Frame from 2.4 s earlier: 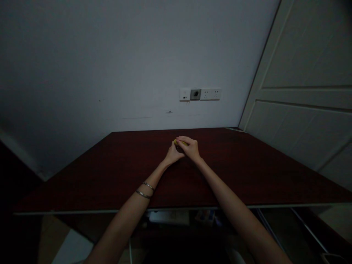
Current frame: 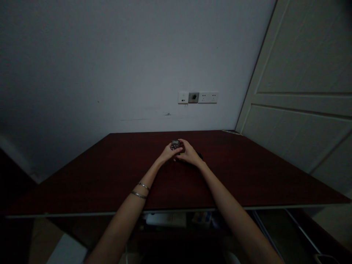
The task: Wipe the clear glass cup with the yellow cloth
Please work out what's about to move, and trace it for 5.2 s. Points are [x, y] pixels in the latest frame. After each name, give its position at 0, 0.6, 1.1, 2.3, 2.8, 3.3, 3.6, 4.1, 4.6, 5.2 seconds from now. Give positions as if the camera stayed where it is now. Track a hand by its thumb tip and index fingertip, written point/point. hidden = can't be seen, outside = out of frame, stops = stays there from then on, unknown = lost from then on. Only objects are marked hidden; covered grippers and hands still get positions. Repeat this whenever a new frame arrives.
clear glass cup: [175, 146] [177, 146] [172, 143] [179, 149] [177, 150] [180, 151] [182, 151] [179, 151] [179, 149] [184, 149]
yellow cloth: hidden [186, 159] [186, 159] [188, 143] [180, 144] [177, 149] [183, 142] [183, 144] [184, 144] [187, 140]
left hand: [182, 149]/[180, 144] [183, 156]/[180, 142] [179, 149]/[172, 140] [184, 157]/[177, 142] [184, 156]/[178, 141] unknown
right hand: [177, 157]/[179, 140] [178, 150]/[180, 144] [183, 145]/[182, 144] [188, 139]/[187, 136] [178, 145]/[176, 139] [173, 149]/[170, 147] [182, 139]/[181, 138] [179, 143]/[178, 142] [180, 143]/[178, 141] [187, 138]/[185, 137]

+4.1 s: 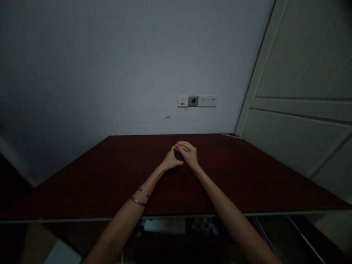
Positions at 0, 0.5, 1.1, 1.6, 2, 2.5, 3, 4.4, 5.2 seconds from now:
clear glass cup: [179, 155] [179, 152] [184, 152] [180, 153] [182, 153] [182, 152] [179, 151] [172, 148] [174, 150]
yellow cloth: [183, 148] [183, 148] [186, 144] [183, 148] [184, 145] [185, 144] [184, 144] [171, 153] [181, 145]
left hand: [184, 162]/[181, 148] [186, 158]/[184, 150] [189, 162]/[185, 149] [187, 159]/[186, 149] [188, 161]/[185, 150] [188, 159]/[185, 150] [175, 143]/[185, 150] [167, 141]/[177, 146] [167, 142]/[179, 152]
right hand: [179, 147]/[177, 145] [180, 146]/[178, 145] [187, 142]/[185, 141] [181, 147]/[179, 147] [183, 144]/[180, 144] [184, 144]/[181, 142] [183, 143]/[181, 139] [174, 157]/[166, 154] [182, 147]/[178, 141]

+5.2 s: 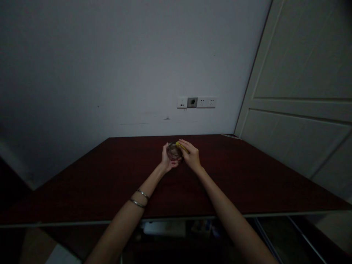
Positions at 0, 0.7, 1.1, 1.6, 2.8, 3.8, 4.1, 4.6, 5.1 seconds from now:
clear glass cup: [174, 152] [171, 151] [168, 149] [173, 155] [174, 155] [167, 148] [167, 149] [174, 155] [173, 158]
yellow cloth: [180, 146] [170, 154] [172, 150] [175, 151] [182, 147] [177, 151] [172, 152] [180, 147] [173, 154]
left hand: [167, 144]/[179, 153] [167, 144]/[176, 150] [162, 143]/[173, 150] [170, 145]/[177, 157] [171, 146]/[179, 158] [162, 143]/[171, 146] [161, 144]/[171, 149] [169, 145]/[179, 157] [171, 147]/[180, 155]
right hand: [182, 148]/[178, 143] [175, 157]/[167, 150] [177, 155]/[170, 148] [179, 154]/[172, 147] [182, 149]/[178, 144] [172, 161]/[163, 157] [176, 156]/[169, 150] [182, 150]/[178, 144] [176, 157]/[169, 150]

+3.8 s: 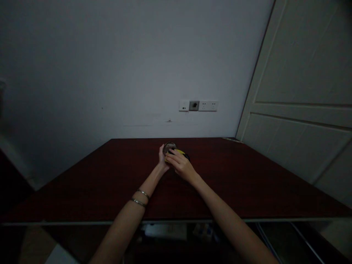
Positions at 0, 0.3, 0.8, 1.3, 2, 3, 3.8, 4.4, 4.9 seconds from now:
clear glass cup: [169, 150] [169, 151] [176, 157] [175, 160] [175, 157] [172, 154] [171, 154] [165, 151] [168, 152]
yellow cloth: [179, 153] [175, 154] [182, 149] [175, 156] [179, 150] [175, 156] [172, 156] [168, 160] [183, 152]
left hand: [164, 145]/[173, 148] [163, 146]/[173, 151] [171, 147]/[181, 159] [173, 149]/[182, 158] [171, 147]/[179, 158] [168, 148]/[176, 154] [166, 148]/[175, 153] [160, 146]/[170, 146] [161, 145]/[177, 149]
right hand: [174, 163]/[165, 159] [178, 159]/[171, 152] [184, 152]/[180, 146] [178, 159]/[171, 152] [183, 154]/[177, 148] [174, 163]/[167, 156] [176, 160]/[169, 153] [173, 164]/[165, 158] [186, 155]/[181, 150]

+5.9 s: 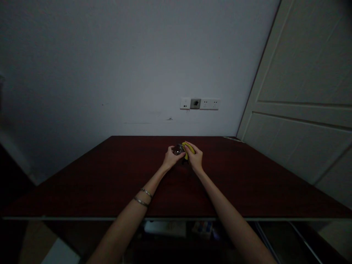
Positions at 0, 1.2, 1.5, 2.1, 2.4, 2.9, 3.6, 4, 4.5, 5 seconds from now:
clear glass cup: [178, 150] [189, 156] [187, 156] [183, 153] [184, 153] [187, 155] [188, 155] [188, 156] [183, 153] [187, 155]
yellow cloth: [188, 150] [197, 153] [196, 152] [193, 151] [195, 151] [195, 152] [201, 153] [195, 152] [189, 153] [192, 151]
left hand: [184, 155]/[177, 148] [194, 166]/[188, 152] [193, 165]/[186, 152] [190, 162]/[181, 151] [190, 162]/[181, 150] [192, 164]/[184, 151] [193, 164]/[187, 150] [194, 166]/[188, 151] [189, 161]/[181, 152] [192, 163]/[189, 152]
right hand: [186, 147]/[186, 142] [196, 144]/[190, 145] [196, 149]/[189, 146] [199, 144]/[192, 145] [206, 140]/[196, 143] [195, 151]/[193, 146] [208, 143]/[197, 143] [194, 144]/[189, 145] [189, 146]/[184, 146] [192, 146]/[187, 148]

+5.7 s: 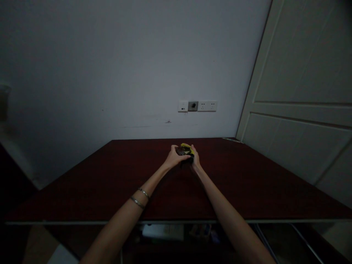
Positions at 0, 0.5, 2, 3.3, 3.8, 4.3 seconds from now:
left hand: [189, 157]/[179, 147] [188, 157]/[185, 151] [189, 160]/[183, 149] [188, 161]/[187, 153] [184, 166]/[182, 156] [186, 160]/[179, 150]

